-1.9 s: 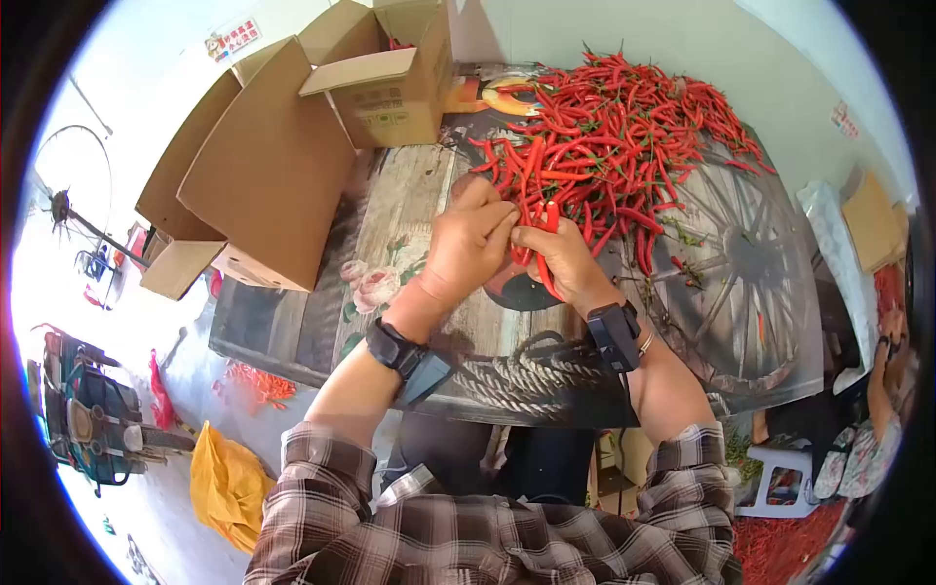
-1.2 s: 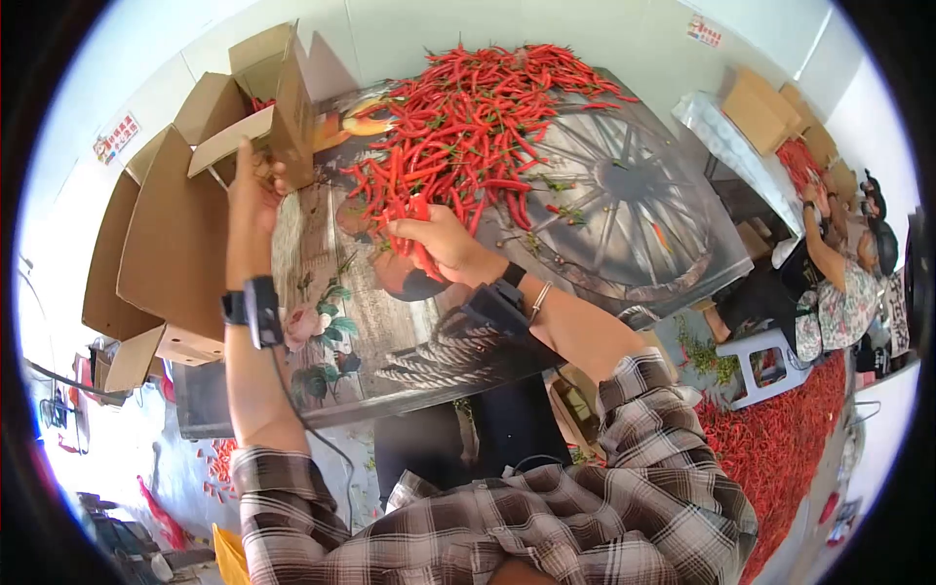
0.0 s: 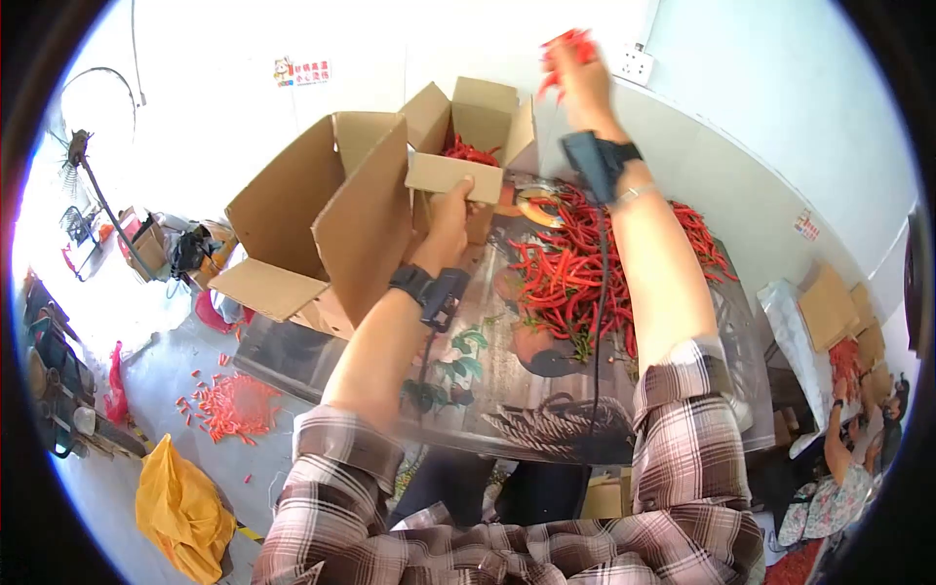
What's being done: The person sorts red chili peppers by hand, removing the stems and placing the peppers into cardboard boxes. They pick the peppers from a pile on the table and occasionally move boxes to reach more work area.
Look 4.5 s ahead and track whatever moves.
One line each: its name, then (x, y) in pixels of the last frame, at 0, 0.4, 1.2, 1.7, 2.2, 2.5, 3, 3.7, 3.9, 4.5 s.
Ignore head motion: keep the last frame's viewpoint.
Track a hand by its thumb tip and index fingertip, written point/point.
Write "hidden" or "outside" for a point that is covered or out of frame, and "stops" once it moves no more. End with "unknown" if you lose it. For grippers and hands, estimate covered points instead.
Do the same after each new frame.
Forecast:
handful of red chili peppers: (567, 56) (472, 153) (472, 153) hidden hidden hidden hidden hidden hidden hidden
small bunch of red chili peppers: hidden hidden hidden (573, 315) (569, 312) (566, 313) (550, 295) (532, 304) (547, 304) (568, 316)
left hand: (470, 175)/(474, 180) (469, 176)/(473, 180) (529, 268)/(544, 273) (589, 321)/(587, 333) (586, 320)/(581, 320) (584, 321)/(580, 327) (559, 292)/(559, 314) (542, 294)/(549, 303) (560, 312)/(563, 317) (578, 331)/(571, 340)
right hand: (561, 36)/(556, 48) (513, 125)/(523, 107) (647, 329)/(651, 322) (598, 325)/(597, 334) (589, 335)/(593, 343) (590, 341)/(584, 337) (604, 341)/(597, 346) (599, 347)/(598, 335) (604, 326)/(606, 317) (596, 301)/(591, 307)

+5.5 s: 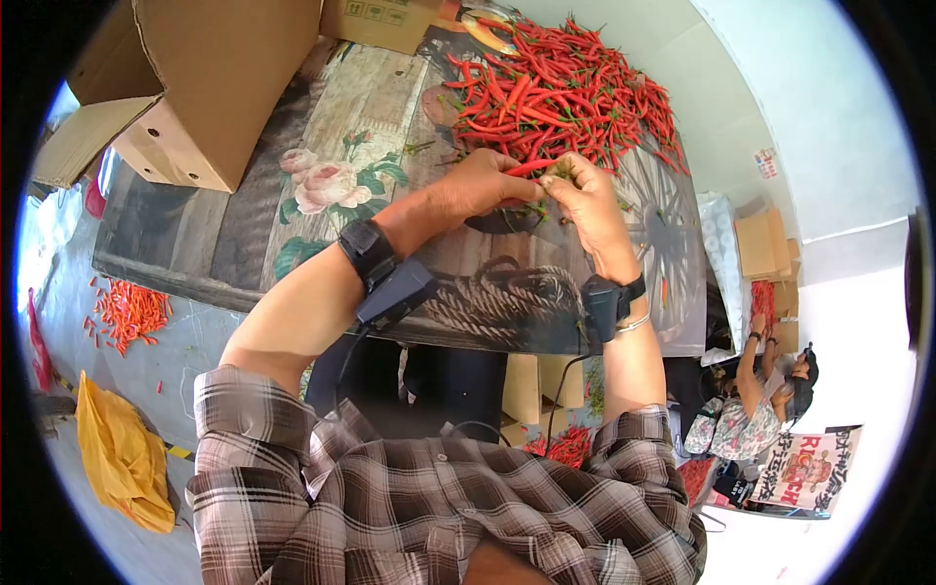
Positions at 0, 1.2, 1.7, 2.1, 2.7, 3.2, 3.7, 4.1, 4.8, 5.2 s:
small bunch of red chili peppers: (526, 168) (535, 175) (525, 157) (518, 147) (487, 145) (509, 146) (500, 136) (495, 134) (508, 156) (514, 160)
left hand: (544, 189)/(533, 191) (547, 199)/(529, 207) (535, 137)/(545, 160) (518, 139)/(530, 150) (500, 137)/(509, 147) (528, 160)/(519, 161) (519, 138)/(512, 156) (517, 147)/(501, 156) (528, 173)/(521, 179) (531, 177)/(522, 186)
right hand: (543, 181)/(548, 180) (557, 193)/(550, 188) (611, 203)/(597, 209) (612, 213)/(617, 216) (590, 194)/(599, 187) (539, 190)/(550, 170) (560, 176)/(565, 172) (571, 162)/(572, 160) (535, 155)/(545, 149) (546, 149)/(539, 161)

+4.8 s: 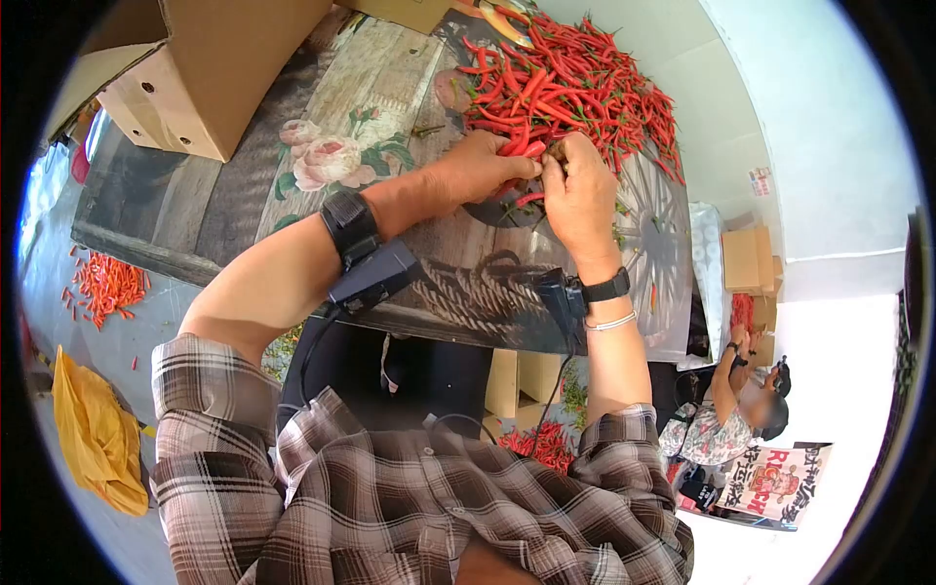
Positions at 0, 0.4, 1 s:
small bunch of red chili peppers: (522, 149) (529, 155) (509, 124)
left hand: (542, 169)/(533, 174) (546, 174)/(534, 181) (527, 127)/(528, 141)
right hand: (550, 152)/(561, 147) (563, 147)/(554, 158) (580, 201)/(581, 174)

